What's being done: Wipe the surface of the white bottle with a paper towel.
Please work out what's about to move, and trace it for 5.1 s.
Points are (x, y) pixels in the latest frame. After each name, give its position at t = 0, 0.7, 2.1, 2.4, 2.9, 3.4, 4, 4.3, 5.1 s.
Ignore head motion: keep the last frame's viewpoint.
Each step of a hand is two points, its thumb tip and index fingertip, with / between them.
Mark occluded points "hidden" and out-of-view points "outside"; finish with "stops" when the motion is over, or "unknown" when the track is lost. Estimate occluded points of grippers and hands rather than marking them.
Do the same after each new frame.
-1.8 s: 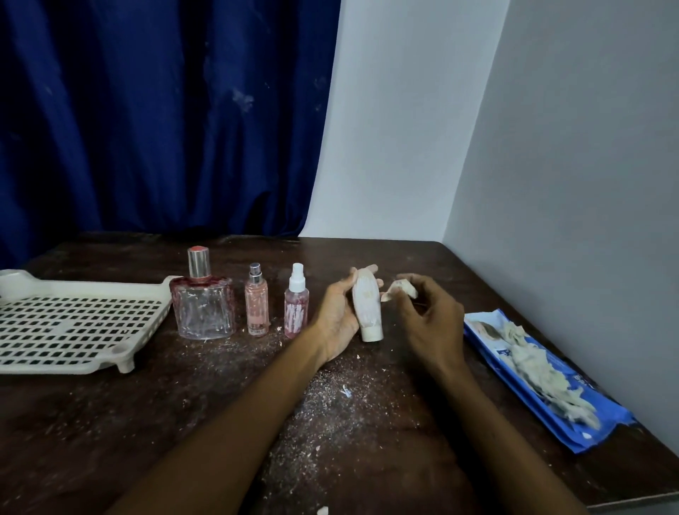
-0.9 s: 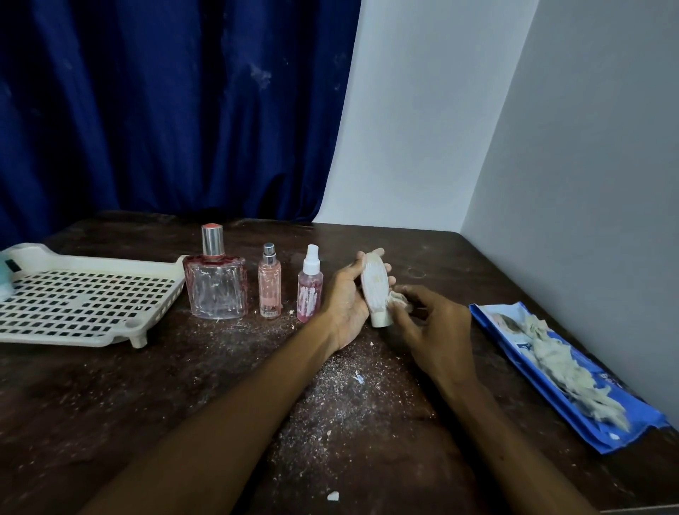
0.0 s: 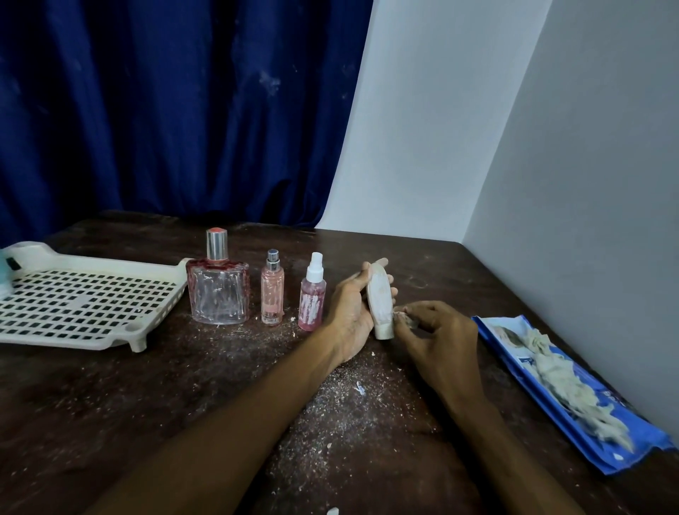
small crumpled paper towel: (404, 317) (393, 314) (408, 310) (398, 315) (396, 313) (395, 315) (391, 312) (390, 315) (398, 316)
left hand: (368, 265)/(389, 264) (366, 265)/(387, 265) (366, 266)/(383, 266) (368, 265)/(384, 265) (370, 265)/(386, 265) (376, 267)/(388, 264) (378, 269)/(384, 261) (382, 269)/(385, 262) (373, 267)/(389, 263)
right hand: (398, 321)/(398, 308) (392, 325)/(391, 311) (408, 314)/(408, 297) (398, 320)/(397, 302) (398, 321)/(396, 303) (395, 324)/(392, 309) (391, 324)/(390, 311) (393, 324)/(391, 312) (401, 321)/(399, 311)

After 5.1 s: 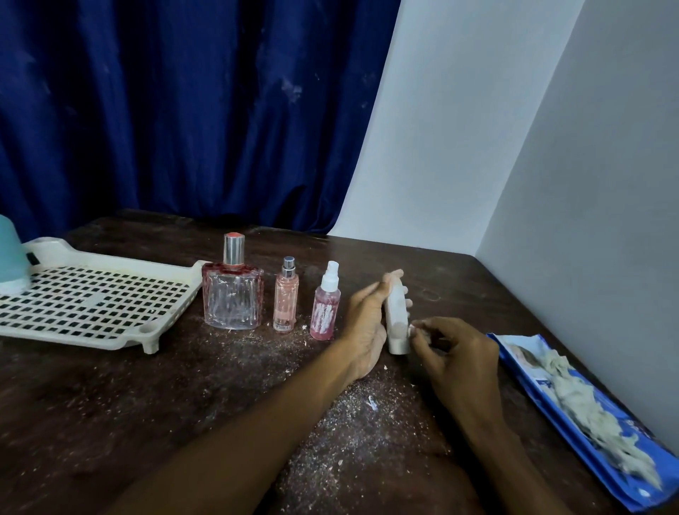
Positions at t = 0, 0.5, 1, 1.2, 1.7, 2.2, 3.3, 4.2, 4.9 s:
left hand: (388, 278)/(404, 275) (382, 276)/(412, 283) (382, 276)/(417, 284) (384, 275)/(417, 284) (388, 276)/(418, 281) (393, 278)/(417, 278) (398, 279)/(420, 277) (393, 277)/(414, 275) (377, 278)/(402, 276)
right hand: (416, 335)/(414, 325) (414, 332)/(413, 322) (412, 337)/(411, 328) (413, 333)/(412, 324) (414, 339)/(412, 329) (407, 335)/(411, 320) (400, 338)/(421, 314) (401, 331)/(420, 310) (406, 342)/(404, 322)

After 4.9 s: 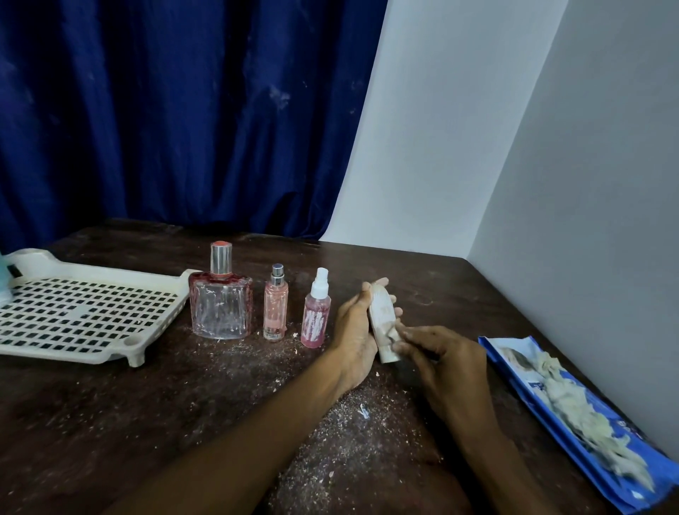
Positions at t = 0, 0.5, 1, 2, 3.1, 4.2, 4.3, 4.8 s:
white bottle: (383, 323) (387, 324) (388, 327) (389, 330) stops
small crumpled paper towel: (396, 337) (397, 338) (405, 325) (406, 323) (404, 328) (401, 329) (406, 325) (403, 321)
left hand: (367, 284)/(392, 282) (374, 284)/(397, 284) (375, 282)/(407, 289) (380, 281)/(413, 296) (385, 284)/(416, 296) (390, 287)/(416, 290) stops
right hand: (397, 348)/(395, 328) (401, 356)/(395, 332) (407, 334)/(408, 316) (410, 333)/(409, 321) (407, 340)/(408, 328) (405, 340)/(406, 329) (410, 336)/(411, 326) (404, 336)/(404, 324)

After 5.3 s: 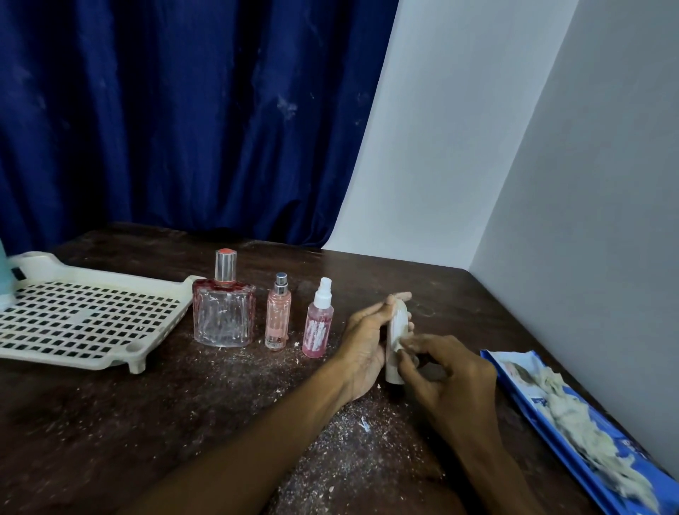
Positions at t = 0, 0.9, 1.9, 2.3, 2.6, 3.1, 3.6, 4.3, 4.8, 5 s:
small crumpled paper towel: (401, 346) (405, 336) (394, 345) (401, 339) (404, 335) (411, 329) (419, 332) (406, 335) (419, 335) (416, 335)
left hand: (395, 299)/(415, 296) (388, 297)/(406, 294) (383, 295)/(399, 291) (396, 300)/(409, 292) (400, 298)/(411, 293) (404, 301)/(416, 294) (406, 302)/(415, 293) (386, 295)/(406, 293) (388, 296)/(414, 296) (390, 297)/(418, 300)
right hand: (403, 357)/(403, 345) (405, 355)/(401, 327) (400, 366)/(393, 340) (403, 355)/(405, 334) (409, 350)/(409, 328) (417, 339)/(415, 325) (416, 338)/(422, 329) (408, 343)/(406, 328) (413, 341)/(415, 324) (416, 343)/(417, 327)

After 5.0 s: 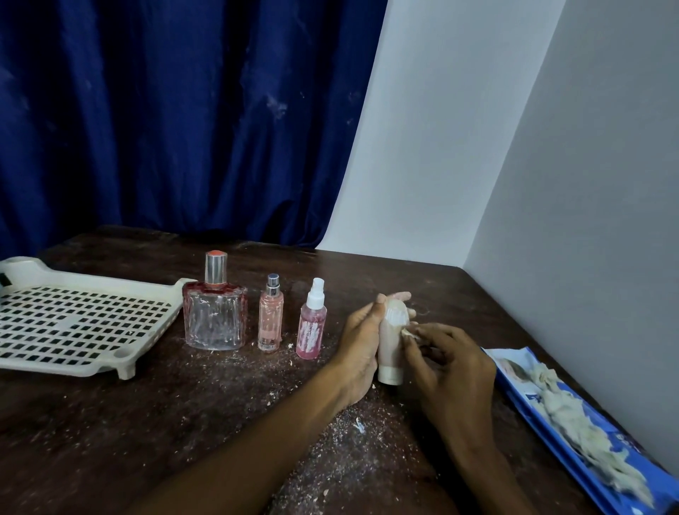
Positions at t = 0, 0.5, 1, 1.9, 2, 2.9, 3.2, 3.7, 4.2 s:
white bottle: (390, 342) (397, 344) (402, 346) (403, 348) (405, 347) (397, 344) stops
small crumpled paper towel: (410, 334) (417, 325) (423, 321) (421, 317) (424, 312) (413, 332) (407, 334) (408, 326) (414, 330)
left hand: (383, 296)/(412, 299) (393, 298)/(421, 303) (398, 301)/(424, 304) (404, 301)/(427, 299) (405, 300)/(427, 298) (391, 299)/(418, 298) stops
right hand: (410, 342)/(410, 326) (421, 330)/(419, 316) (427, 327)/(426, 311) (429, 328)/(430, 309) (431, 324)/(432, 305) (413, 339)/(417, 325) (407, 344)/(410, 328) (410, 335)/(413, 322) (414, 336)/(418, 326)

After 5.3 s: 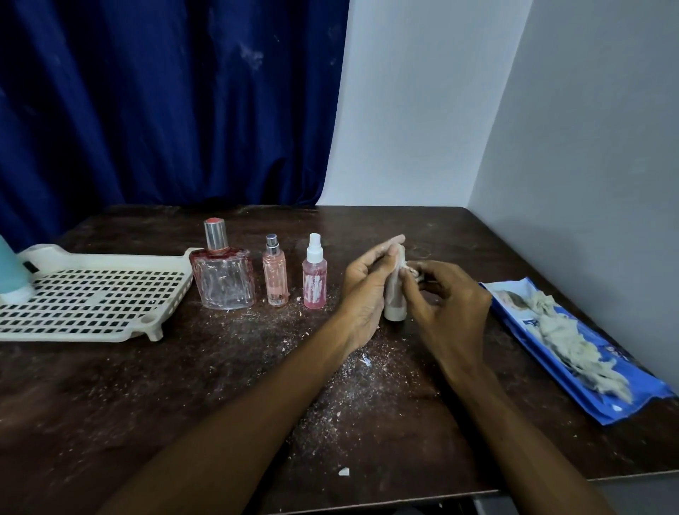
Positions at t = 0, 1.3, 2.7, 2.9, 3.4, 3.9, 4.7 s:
white bottle: (395, 284) (395, 282) (400, 289) (405, 284) (406, 282) (393, 281) (378, 281)
small crumpled paper towel: (411, 272) (404, 272) (406, 257) (417, 251) (434, 256) (403, 259) (414, 273)
left hand: (397, 252)/(405, 241) (394, 246)/(413, 241) (395, 248)/(411, 241) (400, 248)/(416, 245) (389, 252)/(405, 261) (381, 243)/(402, 254) (352, 239)/(392, 255)
right hand: (407, 273)/(413, 263) (407, 277)/(410, 267) (416, 266)/(417, 251) (427, 258)/(427, 243) (443, 259)/(441, 246) (412, 265)/(411, 251) (422, 271)/(418, 258)

